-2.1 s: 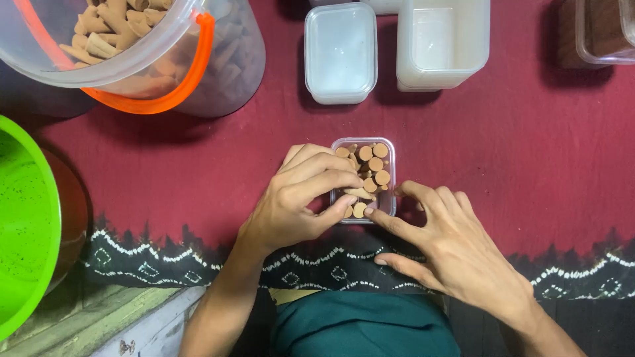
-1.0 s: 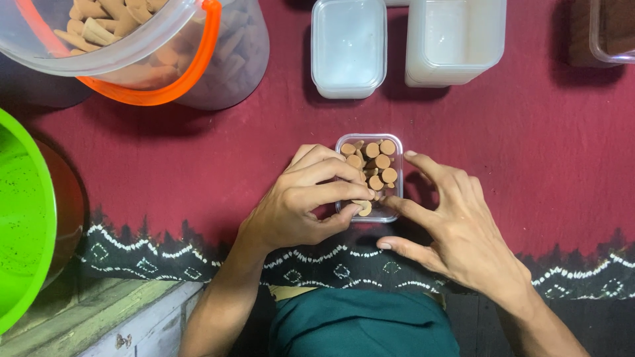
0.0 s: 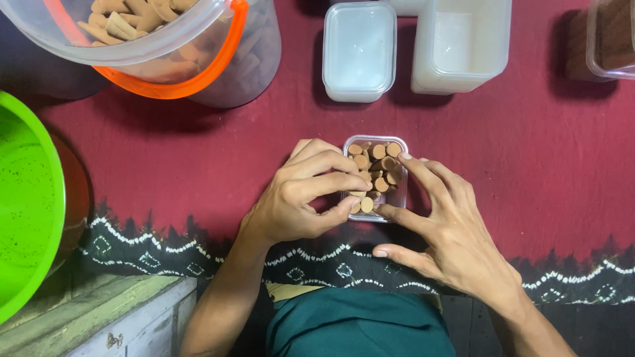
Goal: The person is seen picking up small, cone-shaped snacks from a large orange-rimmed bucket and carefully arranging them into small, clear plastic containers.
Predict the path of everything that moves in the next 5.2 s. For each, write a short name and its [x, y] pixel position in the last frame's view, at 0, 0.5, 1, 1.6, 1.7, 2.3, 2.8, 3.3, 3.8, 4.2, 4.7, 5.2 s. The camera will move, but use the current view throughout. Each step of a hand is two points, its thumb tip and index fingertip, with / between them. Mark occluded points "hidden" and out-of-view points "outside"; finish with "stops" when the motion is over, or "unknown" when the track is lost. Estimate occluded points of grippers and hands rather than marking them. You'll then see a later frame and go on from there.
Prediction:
pale tan cone: [358, 194] [364, 199] [365, 201] [367, 198] [368, 194] [387, 182] [383, 185] [393, 196] hidden hidden hidden [374, 207]
left hand: [360, 192]/[365, 185] [365, 194]/[371, 193] [368, 196]/[375, 195] [366, 195]/[370, 191] [369, 192]/[371, 186] [374, 180]/[390, 166] [366, 182]/[398, 167] [389, 195]/[396, 188] [389, 196]/[396, 197] [391, 196]/[396, 196] [391, 193]/[392, 197] [372, 204]/[367, 199]
right hand: [377, 254]/[376, 210] [382, 261]/[377, 212] [380, 256]/[378, 209] [380, 248]/[383, 198] [386, 246]/[387, 196] [412, 203]/[412, 183] [400, 215]/[401, 169] [400, 219]/[405, 167] [399, 219]/[403, 168] [399, 218]/[403, 169] [398, 218]/[401, 169] [397, 209]/[398, 183]

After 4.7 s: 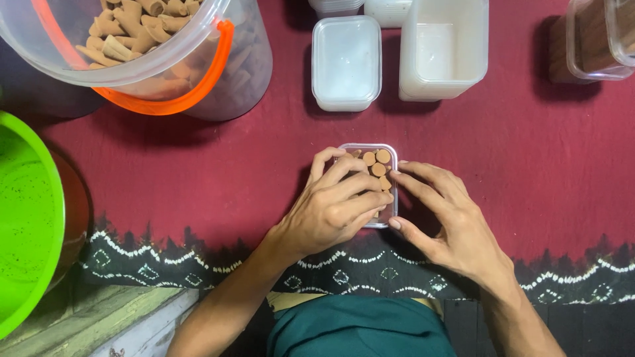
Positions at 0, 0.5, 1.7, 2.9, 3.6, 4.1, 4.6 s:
brown cone: hidden hidden [382, 202] [382, 205] [395, 207] [388, 200] [377, 197]
left hand: [384, 197]/[384, 202] [365, 208]/[359, 204] [363, 227]/[356, 214] [355, 221]/[351, 215] [355, 219]/[352, 214] [357, 219]/[357, 212] [356, 220]/[350, 211]
right hand: [392, 222]/[393, 174] [390, 213]/[390, 187] [388, 209]/[390, 195] [396, 210]/[398, 198] [394, 216]/[398, 206] [393, 220]/[394, 207] [378, 211]/[391, 197]

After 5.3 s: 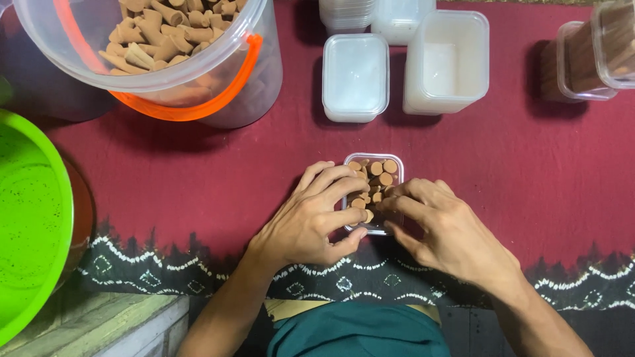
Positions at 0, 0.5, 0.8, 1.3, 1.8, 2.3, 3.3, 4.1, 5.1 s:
left hand: [365, 228]/[361, 220] [366, 227]/[363, 219] [365, 227]/[363, 219] [365, 227]/[363, 219] [358, 222]/[357, 213] [355, 219]/[349, 218] [348, 214]/[350, 211] [345, 212]/[344, 212] [345, 213]/[349, 209]
right hand: [388, 229]/[384, 210] [384, 225]/[386, 207] [384, 225]/[385, 203] [383, 228]/[379, 201] [376, 240]/[376, 221] [374, 245]/[369, 217] [371, 229]/[367, 218] [364, 232]/[367, 217] [363, 231]/[364, 213]

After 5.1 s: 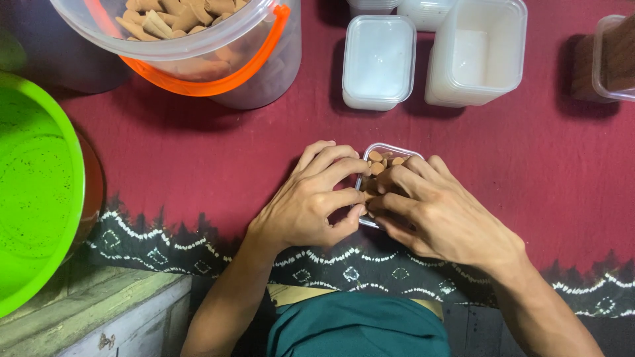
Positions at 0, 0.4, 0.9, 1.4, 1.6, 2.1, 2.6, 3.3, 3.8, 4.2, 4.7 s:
brown cone: hidden hidden hidden hidden hidden hidden hidden outside outside outside [377, 170]
brown cone: hidden hidden hidden hidden hidden hidden hidden outside outside outside [432, 174]
left hand: [359, 204]/[363, 200] [361, 202]/[365, 198] [364, 202]/[362, 199] [350, 183]/[356, 182] [310, 178]/[318, 166] outside outside outside outside [190, 19]/outside [369, 167]/[375, 159]
right hand: [376, 223]/[378, 205] [383, 223]/[376, 206] [386, 222]/[383, 206] [380, 222]/[374, 203] [382, 193]/[379, 167] outside [251, 18]/[254, 13] outside outside outside [426, 183]/[442, 164]

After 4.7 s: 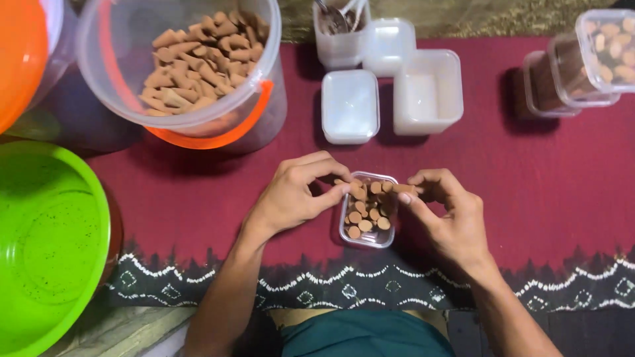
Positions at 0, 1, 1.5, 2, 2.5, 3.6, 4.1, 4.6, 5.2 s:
small clear plastic container of cones: [368, 209] [368, 209] [368, 209] [368, 209] [368, 209] [368, 209] [368, 209] [370, 183] [370, 183]
brown cone: [355, 190] [353, 158] [375, 181] [380, 189] hidden [386, 177] stops
brown cone: [405, 189] [406, 162] [398, 190] [400, 186] [397, 187] [403, 183] [402, 182] [399, 186] [391, 194]
left hand: [349, 188]/[352, 182] [344, 160]/[345, 154] [370, 191]/[369, 188] [377, 196]/[380, 195] [377, 199]/[378, 205] [380, 227]/[385, 205] [377, 228]/[383, 203] [368, 218]/[362, 203] [366, 220]/[366, 198]
right hand: [402, 198]/[412, 180] [403, 168]/[408, 151] [397, 196]/[396, 185] [402, 190]/[397, 183] [399, 189]/[400, 183] [405, 181]/[402, 177] [403, 182]/[399, 176] [401, 186]/[397, 182] [391, 201]/[397, 193]

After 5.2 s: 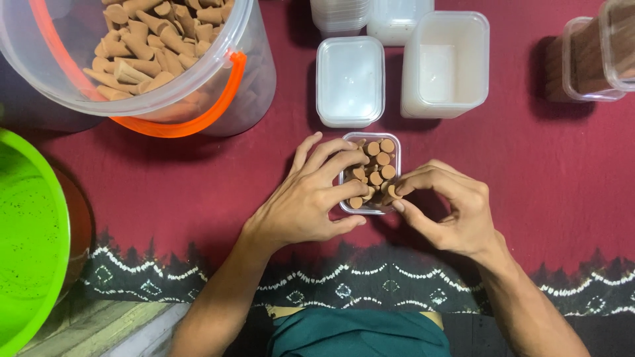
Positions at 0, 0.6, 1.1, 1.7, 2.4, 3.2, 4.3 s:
brown cone: [393, 192] [393, 192] [378, 201] [397, 186] [411, 185] [417, 178] [392, 192]
left hand: [363, 219]/[365, 195] [365, 218]/[359, 199] [366, 216]/[359, 200] [378, 206]/[365, 195] [368, 212]/[361, 195] [394, 244]/[396, 195] [384, 239]/[382, 191]
right hand: [393, 200]/[401, 191] [393, 199]/[401, 193] [380, 210]/[387, 205] [398, 194]/[396, 188] [411, 190]/[412, 184] [422, 176]/[418, 168] [402, 211]/[397, 199]

